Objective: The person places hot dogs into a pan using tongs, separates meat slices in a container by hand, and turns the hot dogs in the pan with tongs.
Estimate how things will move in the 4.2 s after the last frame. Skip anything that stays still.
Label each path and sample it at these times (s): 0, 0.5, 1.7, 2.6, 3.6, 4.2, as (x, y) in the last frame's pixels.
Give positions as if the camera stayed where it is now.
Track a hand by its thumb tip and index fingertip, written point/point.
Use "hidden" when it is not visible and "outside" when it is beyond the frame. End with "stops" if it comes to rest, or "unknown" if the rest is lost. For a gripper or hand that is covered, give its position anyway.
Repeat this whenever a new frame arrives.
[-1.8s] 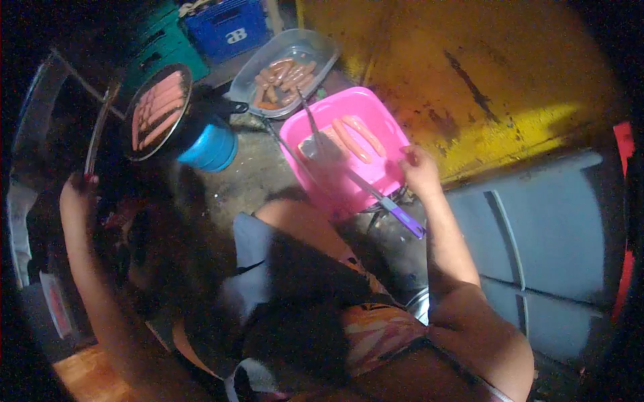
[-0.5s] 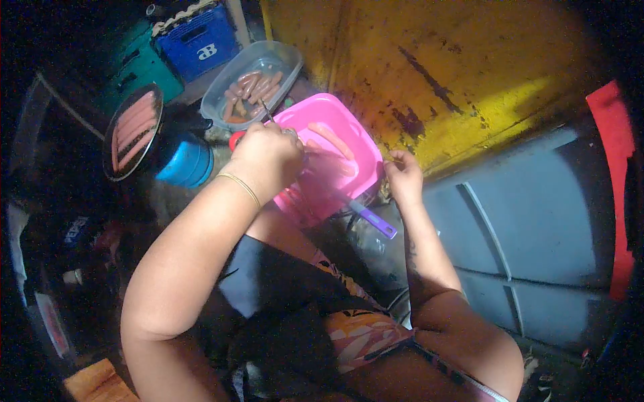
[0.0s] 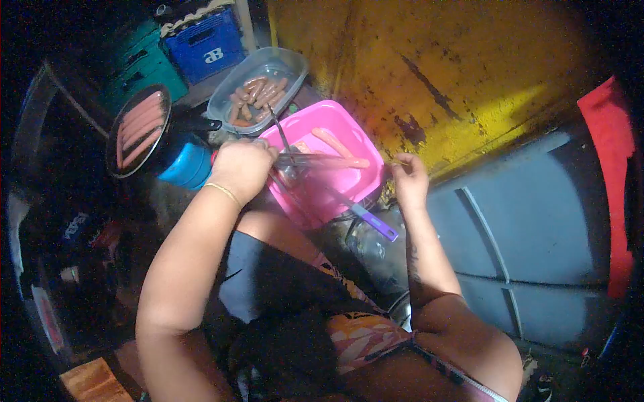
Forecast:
metal tongs with red handle: (297, 160) (283, 143) (93, 192) (88, 188) (319, 145) (318, 139)
pink hot dog: (344, 162) (360, 96) (139, 146) (141, 153) stops
left hand: (263, 161)/(266, 158) (244, 191)/(243, 170) (75, 218)/(75, 209) (72, 223)/(67, 210) (302, 140)/(300, 135) (297, 133)/(296, 132)
right hand: (395, 166)/(398, 157) (388, 157)/(390, 149) (377, 155)/(379, 148) (373, 155)/(375, 148) (384, 173)/(388, 167) (381, 169)/(385, 163)

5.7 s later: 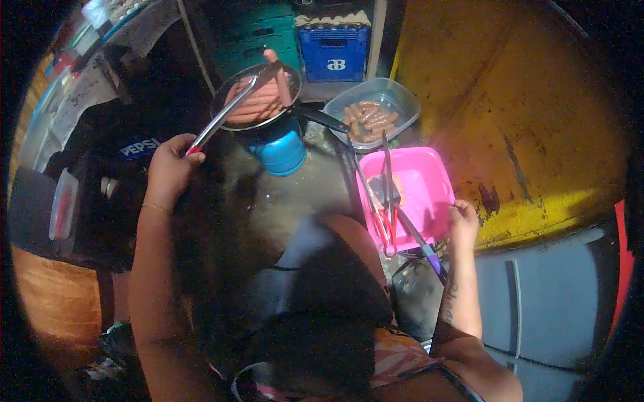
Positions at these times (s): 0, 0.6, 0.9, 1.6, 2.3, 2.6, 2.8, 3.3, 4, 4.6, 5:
metal tongs with red handle: (231, 107) (226, 105) (239, 104) (256, 95) (223, 111) (200, 135) (202, 133) (215, 127) (200, 123) (344, 129) (449, 295)
pink hot dog: (280, 77) (274, 78) (281, 85) (286, 99) stops
left hand: (202, 157)/(200, 142) (198, 147)/(195, 136) (208, 141)/(205, 133) (229, 113)/(224, 108) (195, 139)/(193, 129) (172, 160)/(173, 143) (167, 152)/(172, 138) (178, 141)/(183, 134) (174, 154)/(172, 140) (286, 184)/(291, 163) (409, 285)/(417, 272)
right hand: (450, 208)/(454, 202) (458, 213)/(460, 208) (452, 210)/(455, 205) (453, 212)/(455, 206) (451, 202)/(453, 196) (422, 187)/(426, 179) (378, 202)/(378, 191) (346, 220)/(345, 209) (334, 255)/(334, 245) (315, 322)/(311, 310) (345, 344)/(334, 332)

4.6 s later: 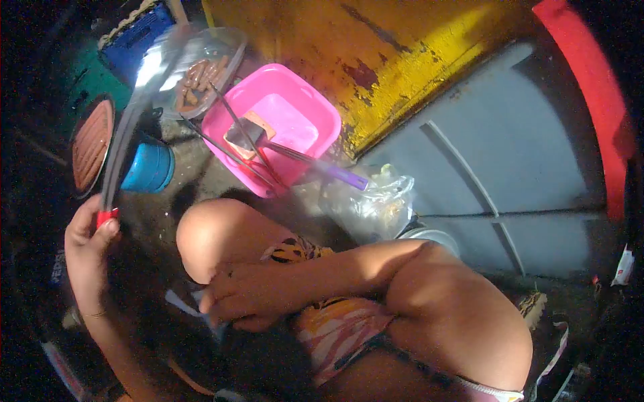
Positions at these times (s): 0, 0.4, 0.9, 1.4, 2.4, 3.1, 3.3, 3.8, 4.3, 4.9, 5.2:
metal tongs with red handle: (129, 126) (358, 209) (366, 193) (311, 123) (71, 195) (89, 270) (94, 264) (92, 282) (73, 276) (165, 45) (209, 60)
left hand: (113, 223)/(109, 198) (297, 229)/(299, 207) (317, 210)/(315, 209) (256, 201)/(257, 178) (82, 242)/(68, 242) (108, 296)/(110, 290) (115, 296)/(117, 290) (115, 315)/(116, 309) (111, 310)/(110, 300) (115, 323)/(111, 314) (139, 347)/(140, 347)
right hand: (232, 327)/(217, 322) (277, 330)/(256, 326) (281, 318)/(261, 313) (265, 327)/(244, 324) (259, 145)/(259, 142) (174, 166)/(169, 159) (121, 279)/(115, 275) (158, 286)/(152, 281) (133, 327)/(111, 295) (207, 72)/(207, 55) (239, 66)/(246, 55)

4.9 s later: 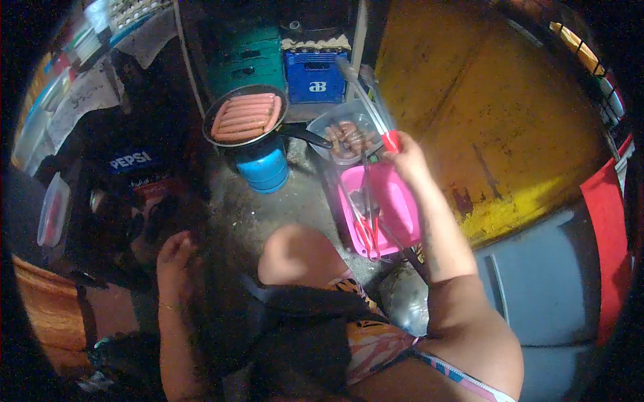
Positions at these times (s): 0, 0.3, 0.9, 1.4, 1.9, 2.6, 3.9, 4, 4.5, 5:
metal tongs with red handle: (370, 109) (373, 133) (372, 141) stops
long metal tongs with red handle: (361, 209) (361, 209) (361, 209) (371, 199) (377, 181) (306, 154) (199, 210) (197, 215) (161, 203) (204, 155)
left hand: (190, 243)/(188, 235) (164, 276)/(163, 277) (180, 275)/(177, 271) (184, 273)/(179, 267) (186, 274)/(179, 267) (191, 275)/(182, 266) (224, 269)/(206, 257) (222, 269)/(204, 256) (196, 264)/(192, 249) (198, 259)/(201, 248)
right hand: (387, 148)/(390, 136) (390, 151)/(397, 146) (374, 191)/(380, 185) (385, 208)/(385, 200) (389, 201)/(389, 191) (318, 182)/(316, 168) (212, 224)/(200, 225) (211, 225)/(200, 226) (206, 279)/(192, 243) (228, 232)/(226, 193)

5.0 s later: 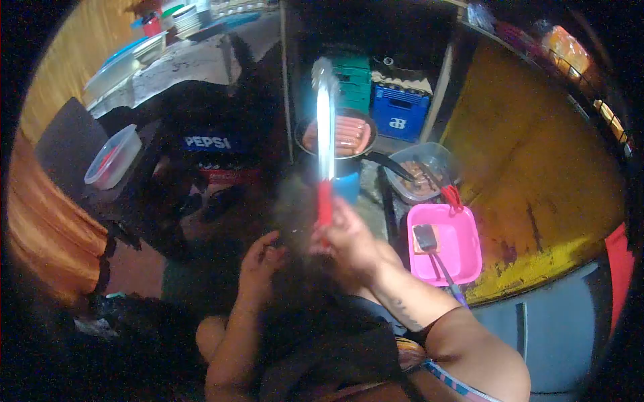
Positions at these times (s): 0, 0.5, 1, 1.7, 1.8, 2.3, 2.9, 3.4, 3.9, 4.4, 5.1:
long metal tongs with red handle: (325, 156) (425, 74) (405, 63) (394, 63) (395, 63) hidden hidden (411, 77) (411, 77) hidden hidden
metal spatula with purple handle: (441, 264) (441, 264) (441, 264) (441, 264) (441, 264) (441, 264) (441, 264) (450, 261) (423, 199) (249, 199) (236, 213)
left hand: (277, 248)/(279, 240) (271, 262)/(265, 258) (276, 273)/(269, 269) (277, 279)/(272, 273) (276, 280)/(272, 274) (259, 280)/(255, 275) (238, 281)/(233, 266) (257, 269)/(257, 255) (407, 263)/(405, 252) (261, 242)/(262, 235) (254, 250)/(251, 245)
right hand: (323, 229)/(326, 195) (425, 96)/(424, 91) (409, 78)/(414, 82) (411, 67)/(411, 71) (416, 71)/(419, 74) (456, 133)/(454, 131) (448, 246)/(453, 248) (447, 249)/(447, 243) (437, 190)/(434, 189) (436, 242)/(438, 242) (432, 246)/(439, 242)

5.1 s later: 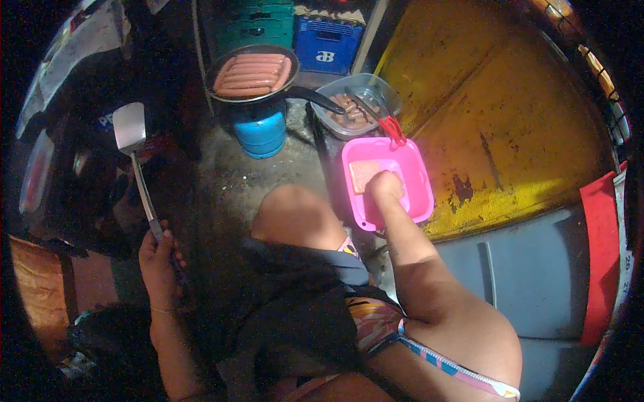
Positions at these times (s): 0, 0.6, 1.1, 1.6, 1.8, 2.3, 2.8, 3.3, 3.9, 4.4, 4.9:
metal spatula with purple handle: (143, 191) (146, 193) (148, 193) (152, 193) (158, 190) (165, 193) stops
square pink meat slice: (365, 176) (365, 176) (361, 170) (394, 189) (400, 193) (403, 194) (403, 194) (403, 194) (403, 194) hidden hidden
left hand: (168, 231)/(166, 224) (170, 232)/(169, 227) (171, 231)/(170, 226) (174, 232)/(173, 229) (179, 231)/(178, 231) (182, 234)/(181, 232) (179, 232)/(177, 229) (183, 233)/(182, 229) stops
right hand: (375, 184)/(382, 180) (377, 176)/(380, 177) (370, 167)/(371, 168) (407, 176)/(410, 176) (416, 183)/(418, 182) (374, 170)/(379, 168) (358, 182)/(362, 167) (360, 190)/(361, 181) (368, 172)/(370, 174) (363, 189)/(366, 173) (363, 190)/(364, 180)

